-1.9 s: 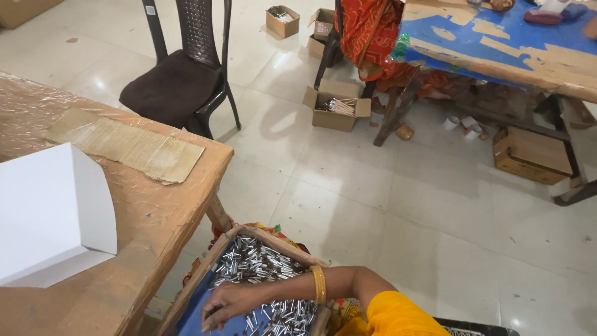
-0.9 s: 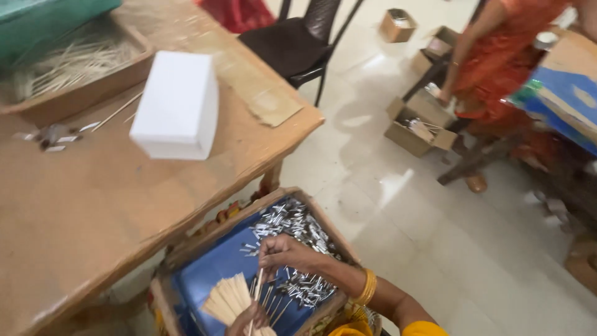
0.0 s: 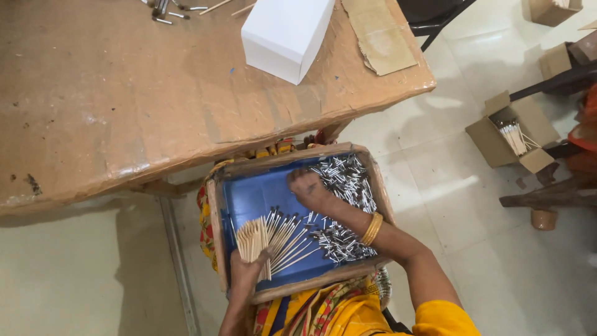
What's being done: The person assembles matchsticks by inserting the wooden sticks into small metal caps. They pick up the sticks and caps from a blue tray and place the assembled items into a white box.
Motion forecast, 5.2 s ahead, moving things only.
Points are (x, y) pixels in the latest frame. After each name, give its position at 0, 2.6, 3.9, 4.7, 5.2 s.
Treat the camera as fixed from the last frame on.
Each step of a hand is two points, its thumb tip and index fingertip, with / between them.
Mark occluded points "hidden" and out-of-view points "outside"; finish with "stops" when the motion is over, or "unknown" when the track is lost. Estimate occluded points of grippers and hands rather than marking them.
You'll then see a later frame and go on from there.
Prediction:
bundle of wooden sticks: (253, 245) (267, 239) (268, 233) (263, 241) (270, 227)
left hand: (271, 250)/(267, 245) (272, 265)/(268, 250) (283, 234)/(283, 229) (279, 253)/(272, 247) (284, 229)/(286, 223)
right hand: (299, 188)/(297, 181) (315, 200)/(306, 194) (306, 191)/(305, 194) (301, 196)/(302, 188) (310, 190)/(309, 193)

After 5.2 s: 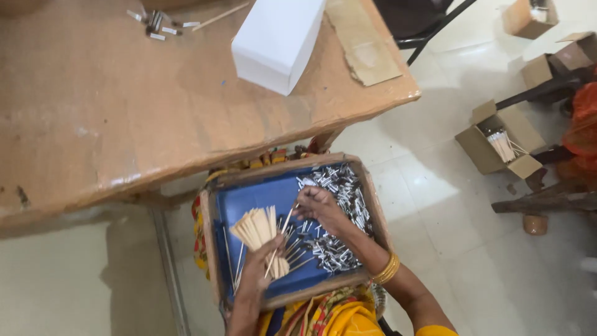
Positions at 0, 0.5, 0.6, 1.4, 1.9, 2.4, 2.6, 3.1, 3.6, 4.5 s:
bundle of wooden sticks: (262, 238) (267, 241) (281, 240) (255, 244) (264, 241) (268, 237) (284, 242) (248, 253) (263, 238) (264, 254)
left hand: (277, 239)/(278, 233) (286, 242)/(287, 237) (289, 242)/(279, 238) (273, 248)/(268, 242) (281, 241)/(278, 233) (285, 240)/(284, 231) (292, 243)/(287, 235) (269, 259)/(266, 258) (280, 238)/(280, 232) (278, 261)/(270, 252)
right hand: (300, 199)/(300, 202) (301, 210)/(302, 213) (299, 211)/(301, 216) (294, 193)/(298, 190) (300, 198)/(299, 202) (304, 203)/(304, 206) (299, 214)/(302, 217) (295, 201)/(291, 195) (300, 197)/(299, 200) (296, 196)/(299, 189)

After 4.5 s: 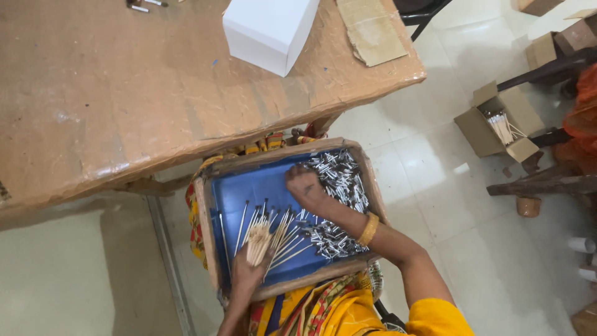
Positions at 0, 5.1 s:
bundle of wooden sticks: (257, 245) (275, 243)
left hand: (272, 250)/(263, 242) (271, 268)/(268, 248)
right hand: (289, 185)/(292, 177) (293, 209)/(291, 210)

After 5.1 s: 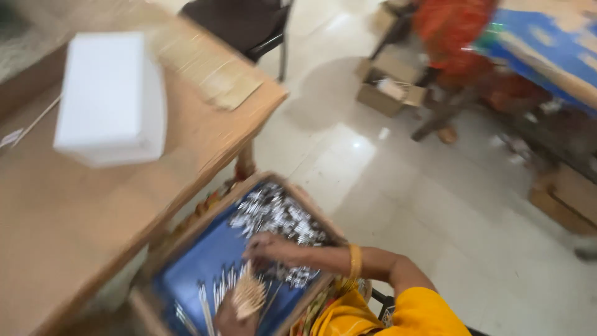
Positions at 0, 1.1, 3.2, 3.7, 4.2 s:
bundle of wooden sticks: (248, 296) (221, 299) hidden hidden (215, 311)
left hand: (255, 322)/(243, 306) (238, 290)/(233, 284) unknown
right hand: (245, 256)/(246, 258) (237, 219)/(235, 215) unknown

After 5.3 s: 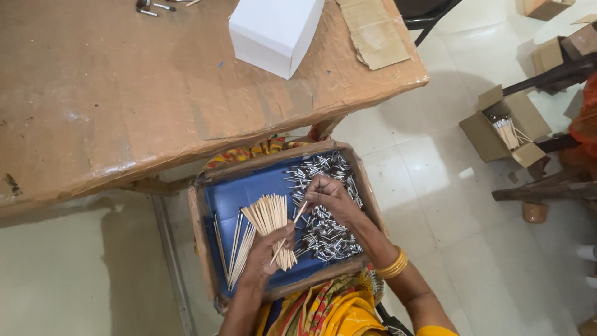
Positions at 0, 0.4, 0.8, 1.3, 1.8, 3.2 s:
bundle of wooden sticks: (272, 226) (258, 241) (256, 233) (262, 229) (256, 243) (246, 246)
left hand: (290, 228)/(289, 221) (272, 245)/(265, 237) (272, 232)/(268, 226) (281, 230)/(278, 223) (270, 248)/(261, 239) (261, 254)/(258, 253)
right hand: (309, 193)/(311, 196) (289, 193)/(287, 184) (288, 186)/(289, 186) (292, 199)/(293, 201) (300, 190)/(296, 180) (296, 192)/(291, 183)

